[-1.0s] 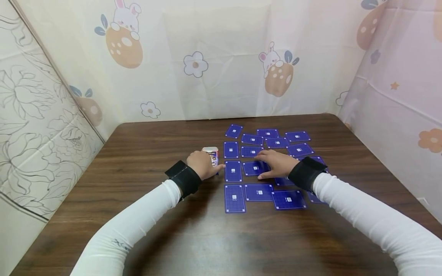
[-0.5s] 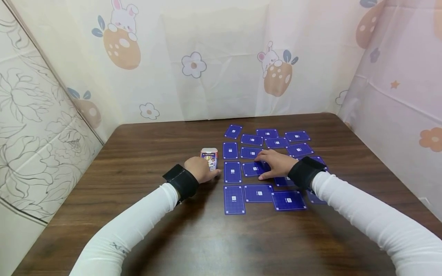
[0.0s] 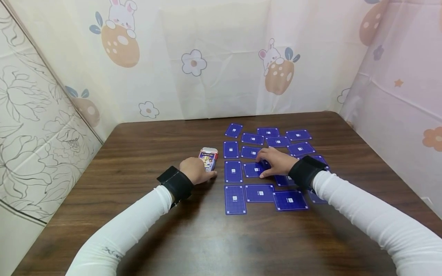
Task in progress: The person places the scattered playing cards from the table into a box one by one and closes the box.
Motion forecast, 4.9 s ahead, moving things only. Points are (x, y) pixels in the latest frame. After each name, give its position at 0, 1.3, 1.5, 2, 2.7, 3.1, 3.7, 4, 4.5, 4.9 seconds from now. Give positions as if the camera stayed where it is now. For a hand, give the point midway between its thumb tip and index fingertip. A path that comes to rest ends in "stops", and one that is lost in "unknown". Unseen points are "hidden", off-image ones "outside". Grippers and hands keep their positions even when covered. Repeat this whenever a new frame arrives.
playing card box: (207, 160) (203, 158) (204, 160) (209, 166) (210, 167) (212, 170) stops
blue-backed playing card: (256, 169) (253, 168) (251, 163) (244, 161) (238, 167) (236, 170) (234, 168) (232, 168) stops
left hand: (212, 174) (200, 165) (201, 166) (206, 171) (209, 172) stops
right hand: (265, 170) (264, 160) (261, 154) (255, 152) (248, 157) (244, 160) (249, 160) (252, 167) (248, 167) (243, 167)

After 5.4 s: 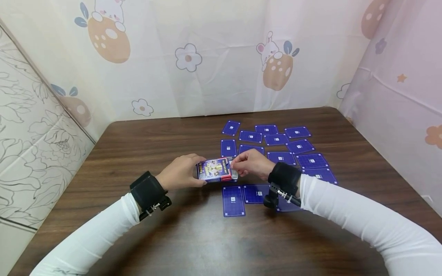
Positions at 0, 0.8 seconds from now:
right hand: (238, 167) (260, 160)

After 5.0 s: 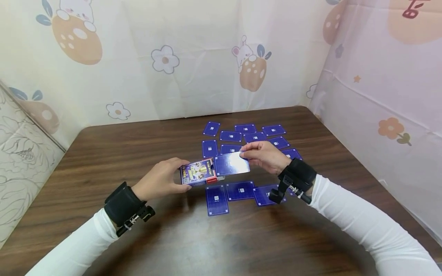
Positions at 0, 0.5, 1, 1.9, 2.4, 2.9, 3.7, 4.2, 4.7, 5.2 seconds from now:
blue-backed playing card: (232, 163) (228, 168) (226, 170) (222, 168) (222, 168) (219, 168) hidden hidden hidden hidden
right hand: (248, 154) (242, 158) (236, 161) (239, 166) (234, 166) (228, 168) (229, 166) (260, 153) (274, 154) (275, 155)

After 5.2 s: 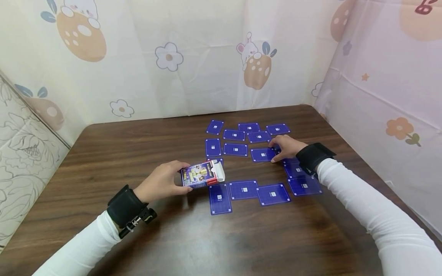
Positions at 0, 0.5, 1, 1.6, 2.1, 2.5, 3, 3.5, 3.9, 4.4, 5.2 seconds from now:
playing card box: (199, 175) (200, 175) (200, 177) (201, 175) (204, 175) (205, 175) (206, 176) stops
blue-backed playing card: (264, 155) (264, 155) (261, 151) (252, 151) (240, 164) (237, 168) (234, 171) (232, 173) stops
left hand: (196, 179) (197, 180) (197, 181) (198, 180) (201, 180) (202, 179) (203, 180) stops
right hand: (279, 154) (279, 152) (280, 148) (270, 142) (258, 154) (254, 157) (249, 160) (241, 165) (239, 164) (243, 167) (236, 170)

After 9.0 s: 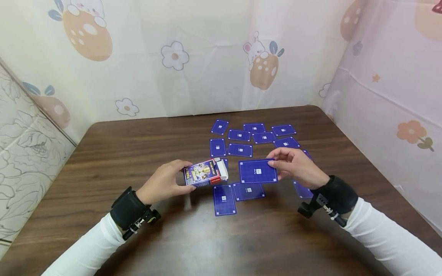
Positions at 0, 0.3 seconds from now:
blue-backed playing card: (258, 171) (246, 163)
right hand: (275, 162) (265, 155)

